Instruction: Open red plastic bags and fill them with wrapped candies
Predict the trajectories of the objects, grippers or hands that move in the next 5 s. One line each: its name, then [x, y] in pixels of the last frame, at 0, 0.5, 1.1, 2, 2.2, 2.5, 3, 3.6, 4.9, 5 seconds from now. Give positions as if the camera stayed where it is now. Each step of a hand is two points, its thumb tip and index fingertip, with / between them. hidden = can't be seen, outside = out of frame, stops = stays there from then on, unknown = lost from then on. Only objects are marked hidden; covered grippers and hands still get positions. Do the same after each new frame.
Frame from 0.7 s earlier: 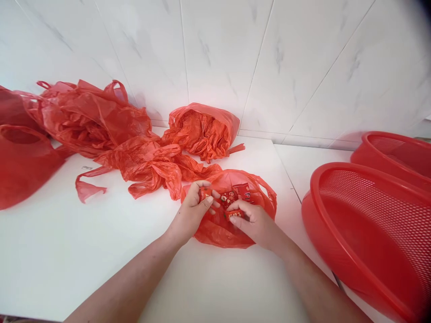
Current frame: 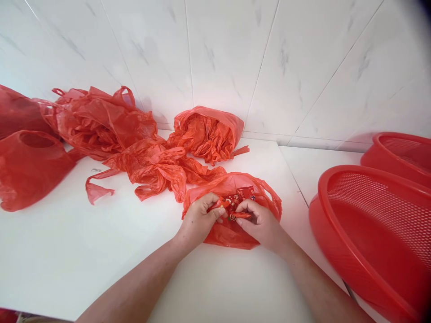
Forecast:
small red-orange wrapped candy: [222, 204] [218, 199] [219, 201] [222, 204] [224, 204] [226, 206] [226, 209] [227, 210] [233, 210] [232, 210]
small red-orange wrapped candy: [242, 215] [251, 201] [253, 201] [253, 204] [252, 203] [250, 202] [249, 205] [251, 203] [248, 199] [248, 199]
left hand: [224, 208]/[221, 211] [220, 202]/[219, 209] [217, 204]/[215, 215] [221, 208]/[228, 199] [223, 209]/[227, 204] [223, 210]/[227, 209] [223, 210]/[223, 217] [226, 212]/[226, 218] [229, 221]/[237, 222] [228, 222]/[237, 225]
right hand: [239, 217]/[239, 216] [246, 203]/[246, 202] [250, 202]/[249, 203] [250, 203]/[251, 207] [248, 202]/[249, 205] [245, 204]/[245, 199] [245, 205]/[247, 206] [247, 203]/[247, 202] [250, 201]/[244, 196] [250, 201]/[244, 196]

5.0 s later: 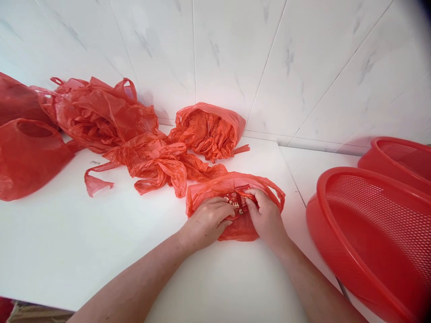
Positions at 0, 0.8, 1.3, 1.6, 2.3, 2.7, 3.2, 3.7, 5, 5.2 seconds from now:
small red-orange wrapped candy: [232, 207] [229, 213] [228, 212] [228, 211] [226, 207] [225, 208] [225, 208] [226, 207] [222, 201] [222, 201]
small red-orange wrapped candy: [248, 196] [247, 197] [249, 195] [249, 197] [239, 202] [240, 202] [239, 200] [235, 203] [239, 199] [240, 200]
left hand: [228, 219]/[236, 221] [225, 217]/[234, 218] [225, 214]/[231, 215] [224, 214]/[230, 213] [224, 212]/[228, 214] [224, 212]/[228, 215] [223, 213]/[227, 216] [223, 213]/[226, 216] [219, 201]/[221, 203] [219, 202]/[220, 205]
right hand: [249, 199]/[244, 194] [247, 200]/[243, 196] [251, 198]/[248, 194] [250, 199]/[246, 195] [243, 204]/[243, 205] [244, 203]/[244, 205] [244, 202]/[238, 194] [239, 204]/[234, 202] [245, 202]/[243, 201] [245, 202]/[245, 203]

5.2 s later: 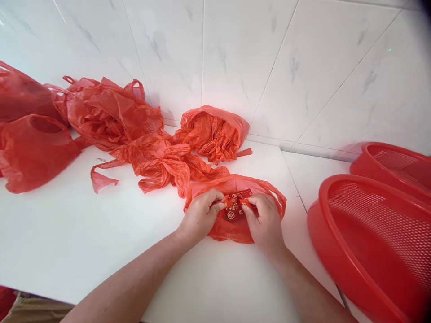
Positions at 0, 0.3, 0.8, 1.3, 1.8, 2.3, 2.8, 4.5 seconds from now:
red plastic bag: [235, 209] [235, 209] [235, 209] [245, 211] [244, 201] [224, 216] [229, 211] [235, 220]
left hand: [222, 203]/[223, 206] [222, 203]/[231, 202] [211, 198]/[203, 187] [203, 181]/[197, 174] [197, 177]/[197, 185] [197, 178]/[205, 181] [233, 224]/[221, 178] [221, 201]/[223, 201]
right hand: [247, 205]/[248, 206] [251, 201]/[254, 186] [266, 193]/[284, 182] [293, 186]/[285, 193] [327, 171]/[310, 167] [236, 190]/[229, 197] [235, 188]/[239, 198] unknown

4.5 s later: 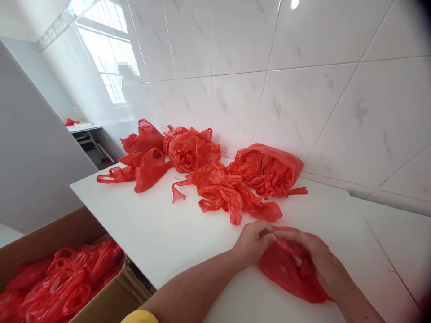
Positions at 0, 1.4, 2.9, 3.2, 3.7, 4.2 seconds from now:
red plastic bag: [291, 265] [299, 238] [149, 192] [142, 195] stops
torn red plastic bag: [210, 182] [210, 182] [210, 182] [210, 182] [212, 179] [239, 192]
crumpled red plastic bag: [240, 199] [240, 199] [240, 199] [240, 199] [275, 224] [321, 221]
left hand: [275, 237]/[277, 238] [259, 221]/[259, 225] [156, 195]/[138, 188] [198, 187]/[192, 172] [239, 226]/[237, 202] [291, 217]/[281, 196]

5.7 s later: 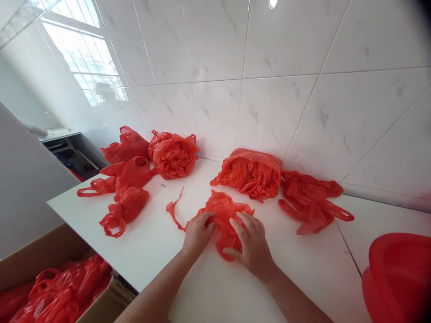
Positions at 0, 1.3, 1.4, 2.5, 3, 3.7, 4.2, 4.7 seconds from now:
torn red plastic bag: [224, 220] [251, 227] [253, 231] [266, 263] [272, 257] [265, 255] [260, 251] [250, 240]
left hand: [210, 223]/[215, 216] [230, 227]/[234, 222] [227, 225]/[228, 230] [225, 216]/[221, 226] [238, 231]/[237, 234] [250, 266]/[267, 244] [246, 247]/[257, 235] [238, 253]/[250, 226]
right hand: [232, 238]/[233, 220] [281, 224]/[274, 222] [282, 223]/[275, 218] [304, 288]/[292, 277] [286, 238]/[283, 235] [291, 248]/[283, 232] [320, 233]/[316, 237] [269, 253]/[273, 227]

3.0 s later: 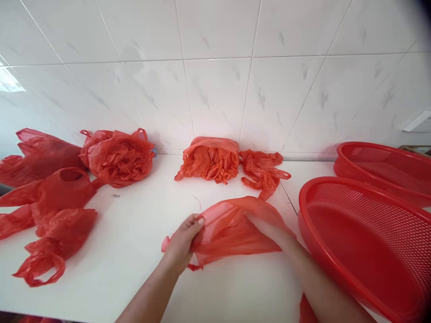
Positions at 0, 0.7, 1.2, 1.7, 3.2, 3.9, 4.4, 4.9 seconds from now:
torn red plastic bag: [237, 230] [232, 230] [227, 228] [218, 223] [228, 213] [232, 220] stops
left hand: [204, 218]/[204, 221] [223, 245]/[234, 220] [215, 230]/[223, 216] [211, 238]/[218, 210] [217, 214]/[222, 207] [219, 224]/[224, 210] [206, 205]/[208, 208] [207, 203]/[206, 204]
right hand: [247, 209]/[245, 207] [250, 216]/[243, 205] [269, 196]/[267, 200] [236, 227]/[236, 204] [231, 225]/[230, 210] [250, 205]/[254, 195] [282, 216]/[278, 211] [371, 270]/[375, 258]

